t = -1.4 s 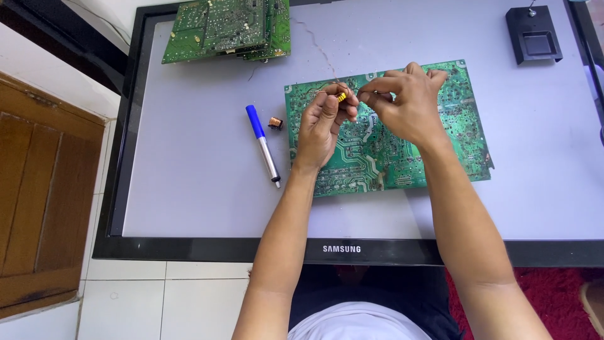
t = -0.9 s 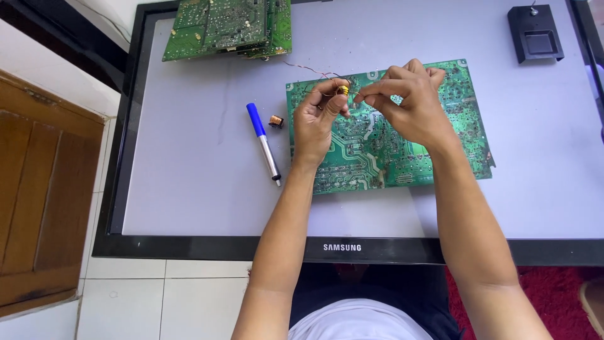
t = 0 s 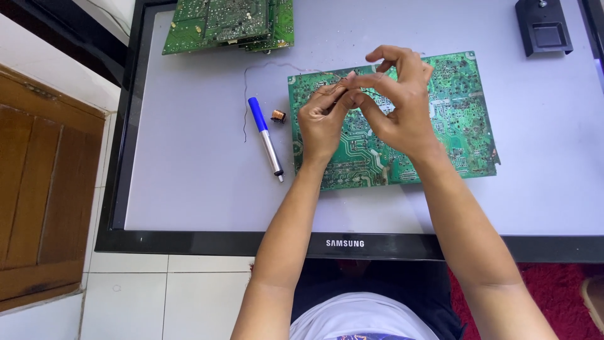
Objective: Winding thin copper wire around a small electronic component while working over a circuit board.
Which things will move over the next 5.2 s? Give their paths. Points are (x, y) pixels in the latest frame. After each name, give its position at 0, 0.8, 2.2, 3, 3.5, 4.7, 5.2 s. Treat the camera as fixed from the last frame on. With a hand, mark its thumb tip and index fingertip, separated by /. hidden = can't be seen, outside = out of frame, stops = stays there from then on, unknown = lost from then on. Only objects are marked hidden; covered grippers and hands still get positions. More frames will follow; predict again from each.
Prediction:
small yellow toroid coil: hidden hidden (359, 93) (401, 69) (400, 66) (352, 87) (325, 79)
thin copper wire: (288, 65) (276, 72) (293, 64) (363, 56) (378, 47) (253, 157) (251, 114)
left hand: (355, 93)/(350, 76) (347, 93)/(346, 76) (348, 83)/(359, 85) (320, 109)/(305, 131) (341, 136)/(366, 141) (347, 83)/(354, 77) (318, 73)/(324, 69)
right hand: (354, 92)/(346, 83) (323, 113)/(323, 125) (349, 98)/(355, 83) (395, 74)/(405, 67) (393, 71)/(404, 61) (362, 93)/(369, 55) (350, 124)/(352, 122)

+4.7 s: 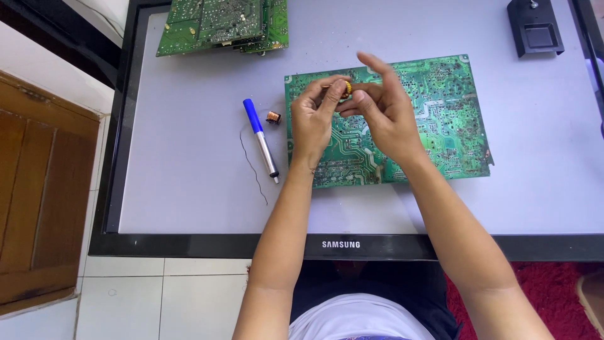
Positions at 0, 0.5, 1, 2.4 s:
small yellow toroid coil: (345, 89) (318, 81) (300, 94) (341, 102)
thin copper wire: (247, 159) (245, 116) (250, 86) (263, 82)
left hand: (341, 84)/(347, 79) (312, 75)/(318, 71) (295, 82)/(306, 90) (335, 90)/(342, 92)
right hand: (356, 94)/(361, 57) (344, 125)/(346, 123) (474, 53)/(479, 57) (354, 94)/(349, 101)

